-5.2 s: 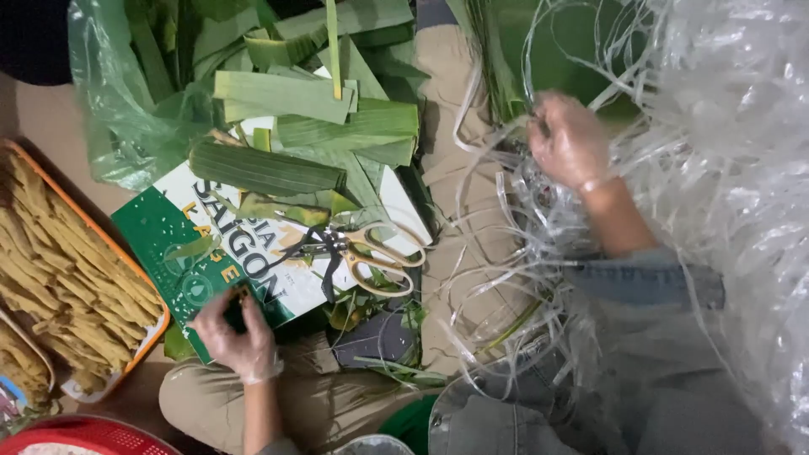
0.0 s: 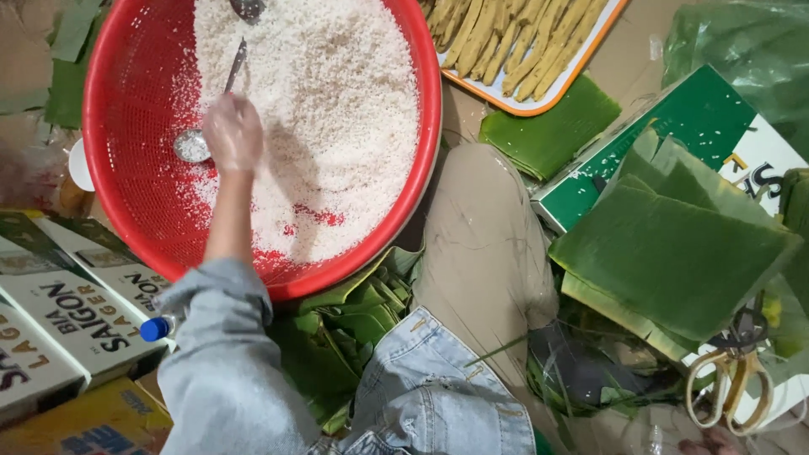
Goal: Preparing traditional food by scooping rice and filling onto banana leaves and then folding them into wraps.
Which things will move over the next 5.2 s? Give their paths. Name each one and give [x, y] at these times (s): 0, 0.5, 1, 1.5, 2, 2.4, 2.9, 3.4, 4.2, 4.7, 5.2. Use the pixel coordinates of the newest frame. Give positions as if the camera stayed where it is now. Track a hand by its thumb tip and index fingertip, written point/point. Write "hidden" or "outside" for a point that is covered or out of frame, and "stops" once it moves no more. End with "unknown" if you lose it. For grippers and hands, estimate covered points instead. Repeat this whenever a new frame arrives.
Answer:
long metal serving spoon: [247, 8] outside [272, 52] [302, 121] [311, 152] [320, 154] [300, 161] [337, 140] [352, 150] [373, 154] [351, 147]
left hand: [244, 101]/[245, 107] outside [271, 63]/[270, 43] [306, 140]/[308, 148] [309, 154]/[314, 139] [314, 156]/[317, 158] [293, 161]/[295, 179] [340, 137]/[339, 133] [353, 147]/[356, 151] [378, 160]/[372, 158] [359, 149]/[358, 139]

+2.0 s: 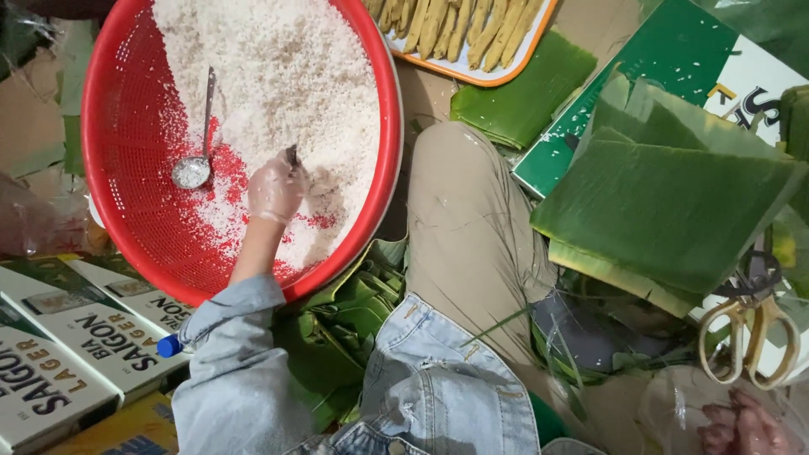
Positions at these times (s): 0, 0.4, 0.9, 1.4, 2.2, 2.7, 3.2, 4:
long metal serving spoon: [296, 167] [302, 167] [286, 177] [315, 151] [333, 157] [357, 157] [334, 153] [230, 144]
clear plastic tying strips: hidden hidden hidden hidden hidden [644, 399] [644, 399] [592, 363]
left hand: [294, 169]/[297, 154] [296, 171]/[300, 171] [279, 179]/[284, 196] [317, 147]/[316, 143] [331, 154]/[335, 157] [358, 161]/[354, 160] [339, 155]/[336, 145] [230, 141]/[227, 141]
right hand: [751, 408]/[734, 396] [751, 409]/[739, 395] [750, 407]/[737, 391] [751, 407]/[737, 392] [527, 311]/[523, 287] [317, 203]/[290, 182] [546, 294]/[538, 267] [623, 368]/[624, 345]

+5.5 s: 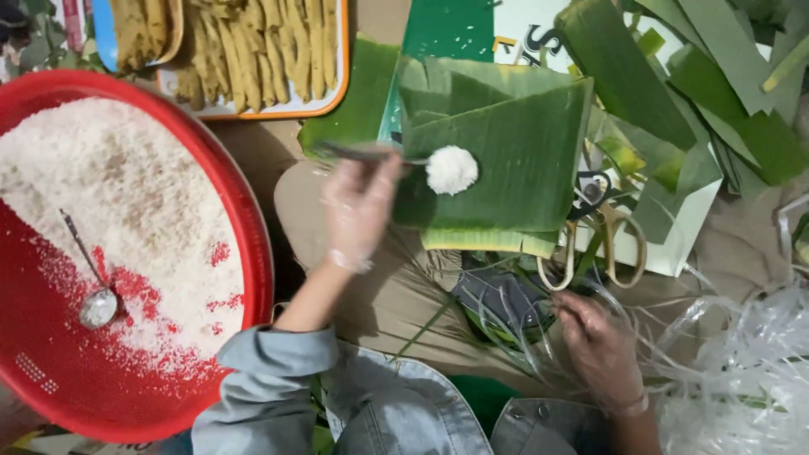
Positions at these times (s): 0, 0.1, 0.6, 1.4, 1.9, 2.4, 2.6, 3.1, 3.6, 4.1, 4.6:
long metal serving spoon: [398, 159] [425, 174] [444, 196] [106, 227] [129, 254] stops
yellow filling strip: hidden hidden hidden hidden hidden hidden [144, 58] [483, 145] [479, 161] stops
left hand: [397, 165]/[392, 149] [426, 171]/[427, 168] [471, 189]/[478, 176] [87, 216]/[77, 212] [192, 56]/[187, 20] [195, 21]/[201, 13] [186, 17]/[191, 11] [492, 169]/[494, 152] [248, 88]/[247, 85] [258, 66]/[241, 53] [255, 63]/[248, 62]
right hand: [564, 318]/[558, 295] [569, 321]/[568, 299] [586, 327]/[583, 305] [573, 321]/[570, 302] [682, 316]/[674, 305] [677, 309]/[676, 302] [674, 309]/[672, 296] [669, 316]/[671, 299] [670, 318]/[665, 304] stops

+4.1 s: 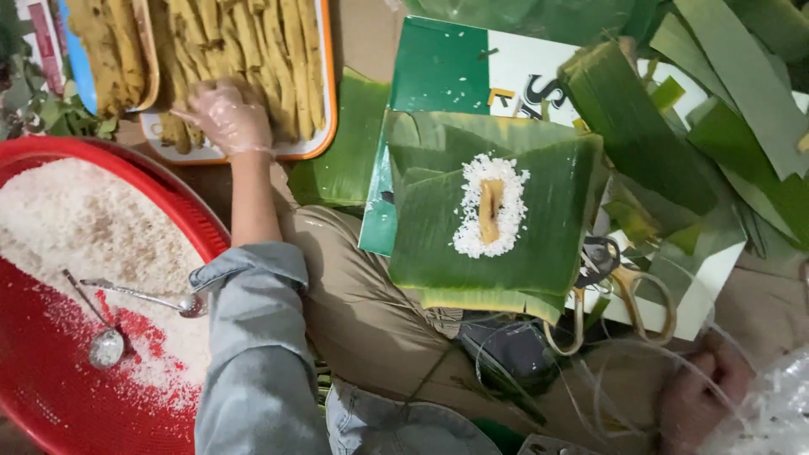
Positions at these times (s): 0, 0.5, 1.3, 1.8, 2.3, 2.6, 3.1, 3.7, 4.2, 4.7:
short yellow filling piece: hidden hidden hidden hidden hidden hidden hidden hidden [297, 86] [486, 164]
left hand: [251, 89]/[231, 78] [247, 87]/[239, 88] [248, 104]/[248, 85] [247, 92]/[236, 92] [237, 100]/[235, 97] [231, 106]/[228, 96] [244, 101]/[230, 94] [253, 97]/[240, 96] [326, 77]/[314, 63] [497, 183]/[492, 172]

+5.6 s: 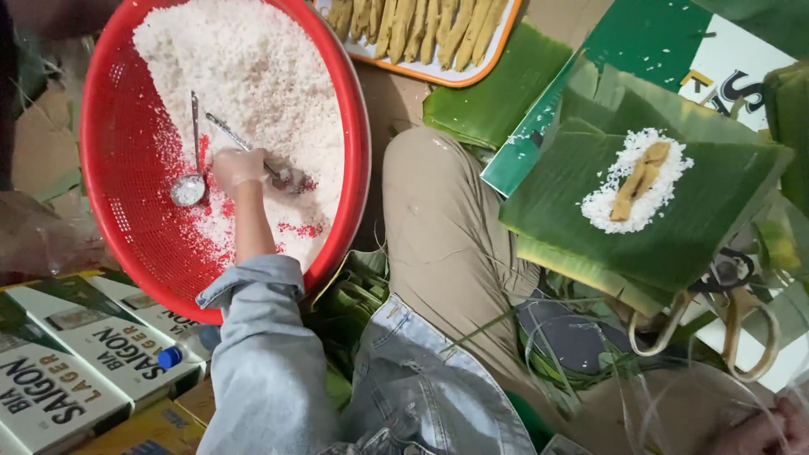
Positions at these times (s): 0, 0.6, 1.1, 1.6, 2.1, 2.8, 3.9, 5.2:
long metal serving spoon: [253, 152] [270, 127] [250, 134] [226, 126] [379, 68] [620, 227] [316, 166] [316, 166]
left hand: [262, 161]/[255, 160] [285, 122]/[279, 126] [254, 129]/[246, 132] [229, 121]/[221, 122] [389, 73]/[374, 77] [652, 214]/[655, 204] [324, 151]/[274, 139] [515, 161]/[512, 153]

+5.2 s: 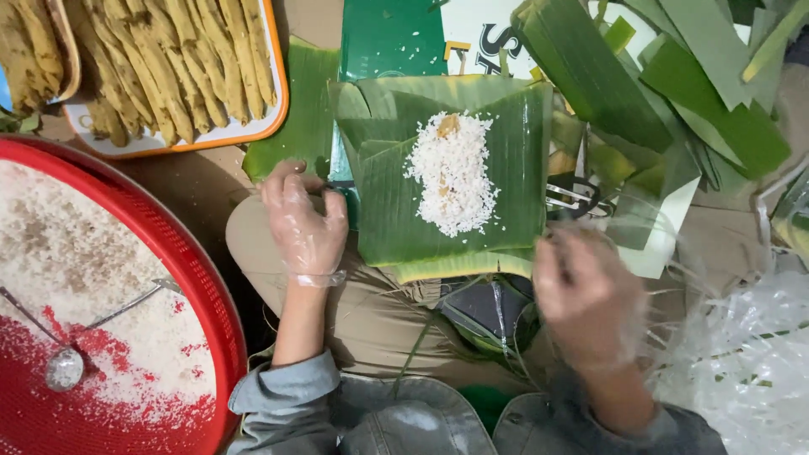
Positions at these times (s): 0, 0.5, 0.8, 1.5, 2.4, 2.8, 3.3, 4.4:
layered banana leaf wrapper: [446, 177] [448, 177] [466, 182] [454, 186] [453, 188] [457, 185] [472, 185] [459, 158]
left hand: [330, 190]/[320, 189] [325, 192]/[316, 189] [326, 189]/[311, 179] [440, 211]/[418, 178] [448, 203]/[430, 198] [431, 195]/[439, 210] [467, 205]/[446, 185] [476, 215]/[454, 201]
right hand: [542, 251]/[553, 241] [514, 212]/[537, 223] [537, 223]/[555, 232] [484, 220]/[477, 223] [464, 225]/[454, 186] [465, 225]/[460, 187] [482, 235]/[471, 172] [376, 191]/[385, 170]

